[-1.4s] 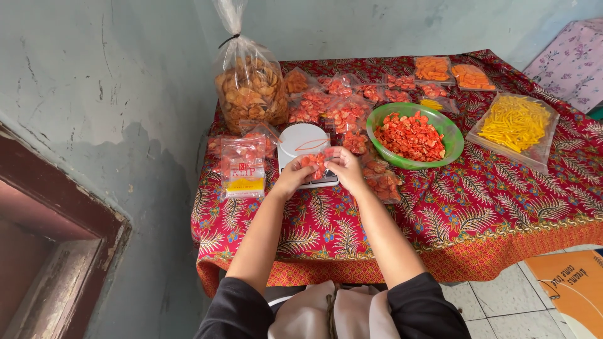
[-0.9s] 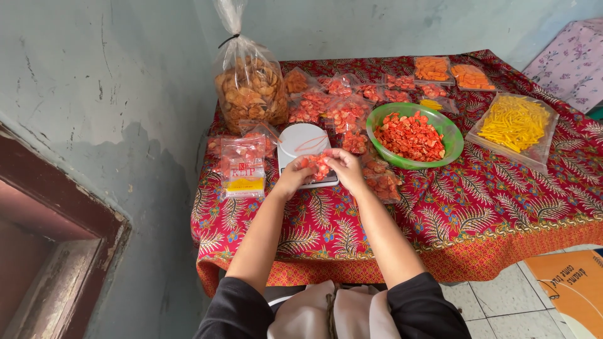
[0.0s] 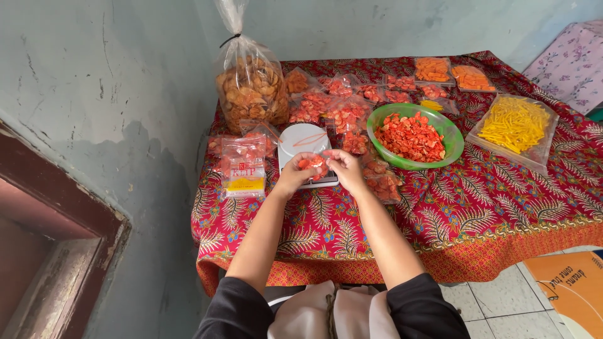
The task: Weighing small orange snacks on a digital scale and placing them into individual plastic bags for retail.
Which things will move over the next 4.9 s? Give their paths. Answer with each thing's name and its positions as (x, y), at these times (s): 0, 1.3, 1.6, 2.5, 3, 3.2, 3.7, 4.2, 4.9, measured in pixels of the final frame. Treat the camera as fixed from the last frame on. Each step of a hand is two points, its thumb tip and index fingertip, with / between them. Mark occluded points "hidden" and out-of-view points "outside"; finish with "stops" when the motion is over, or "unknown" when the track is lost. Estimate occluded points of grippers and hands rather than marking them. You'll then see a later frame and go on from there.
small clear zip bag of orange snacks: (314, 162) (316, 156) (314, 158) (312, 157) (314, 159) (315, 161) (317, 164) (320, 174) (320, 176)
pinch of orange snack pieces: hidden hidden hidden hidden (412, 147) (407, 142) (391, 142) (358, 130) (325, 149)
left hand: (320, 170)/(315, 157) (317, 166)/(315, 157) (318, 169)/(314, 163) (317, 168)/(314, 158) (317, 169)/(315, 160) (318, 170)/(318, 162) (324, 176)/(325, 161) (323, 186)/(334, 170) (324, 188)/(335, 171)
right hand: (327, 161)/(325, 151) (329, 156)/(329, 149) (326, 158)/(328, 150) (425, 155)/(429, 151) (412, 146)/(412, 145) (407, 141)/(407, 139) (392, 142)/(392, 138) (361, 133)/(359, 127) (328, 149)/(325, 146)

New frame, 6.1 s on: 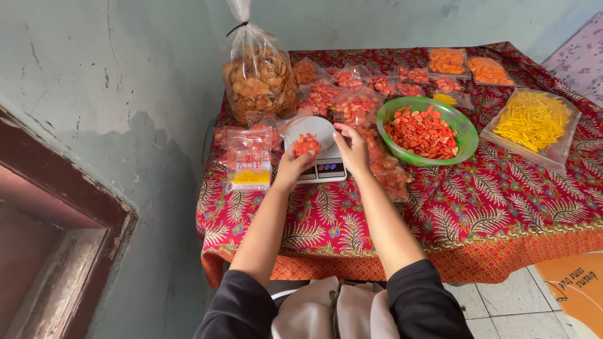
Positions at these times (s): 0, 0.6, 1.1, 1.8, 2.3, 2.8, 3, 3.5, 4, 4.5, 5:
small clear zip bag of orange snacks: (305, 142) (290, 139) (289, 139) (292, 138) (286, 137) (272, 135) (267, 134) (262, 130) (261, 127) (308, 136) (309, 135)
left hand: (314, 152)/(309, 140) (301, 143)/(296, 140) (300, 141)/(294, 138) (301, 142)/(296, 136) (284, 134)/(283, 132) (266, 135)/(276, 134) (263, 134)/(271, 135) (272, 135)/(254, 135) (276, 139)/(249, 132) (302, 147)/(292, 125) (296, 145)/(297, 134)
right hand: (334, 134)/(335, 124) (322, 168)/(331, 135) (321, 167)/(328, 137) (323, 161)/(334, 137) (332, 151)/(339, 135) stops

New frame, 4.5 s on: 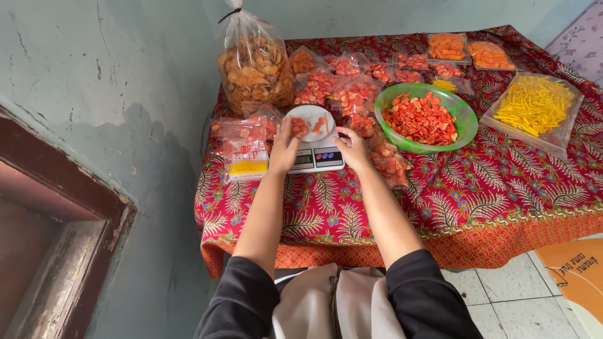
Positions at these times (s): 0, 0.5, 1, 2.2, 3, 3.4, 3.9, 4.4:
left hand: (299, 138)/(289, 116) (294, 136)/(294, 125) (296, 139)/(299, 132) (294, 135)/(286, 121) (294, 139)/(285, 124) stops
right hand: (332, 139)/(336, 129) (331, 141)/(337, 130) (332, 141)/(337, 130) (339, 132)/(346, 121) (429, 132)/(436, 133) (419, 127)/(421, 124) (426, 127)/(433, 126) (420, 114)/(421, 114)

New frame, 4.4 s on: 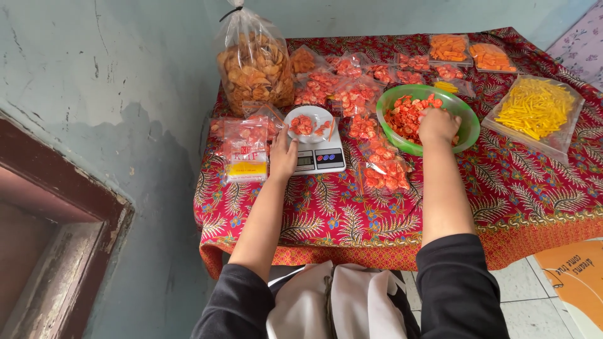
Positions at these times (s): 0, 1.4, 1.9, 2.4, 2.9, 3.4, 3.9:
pinch of orange snack pieces: (421, 115) (323, 127) hidden hidden hidden hidden hidden
left hand: (296, 139)/(290, 125) (303, 145)/(297, 128) (313, 150)/(316, 137) (308, 148)/(310, 136) (304, 148)/(307, 133) (294, 140)/(295, 123) (295, 138)/(294, 122)
right hand: (422, 115)/(423, 115) (328, 127)/(328, 123) (327, 134)/(325, 127) (326, 134)/(326, 125) (324, 134)/(315, 126) (343, 121)/(336, 123) (342, 122)/(339, 122)

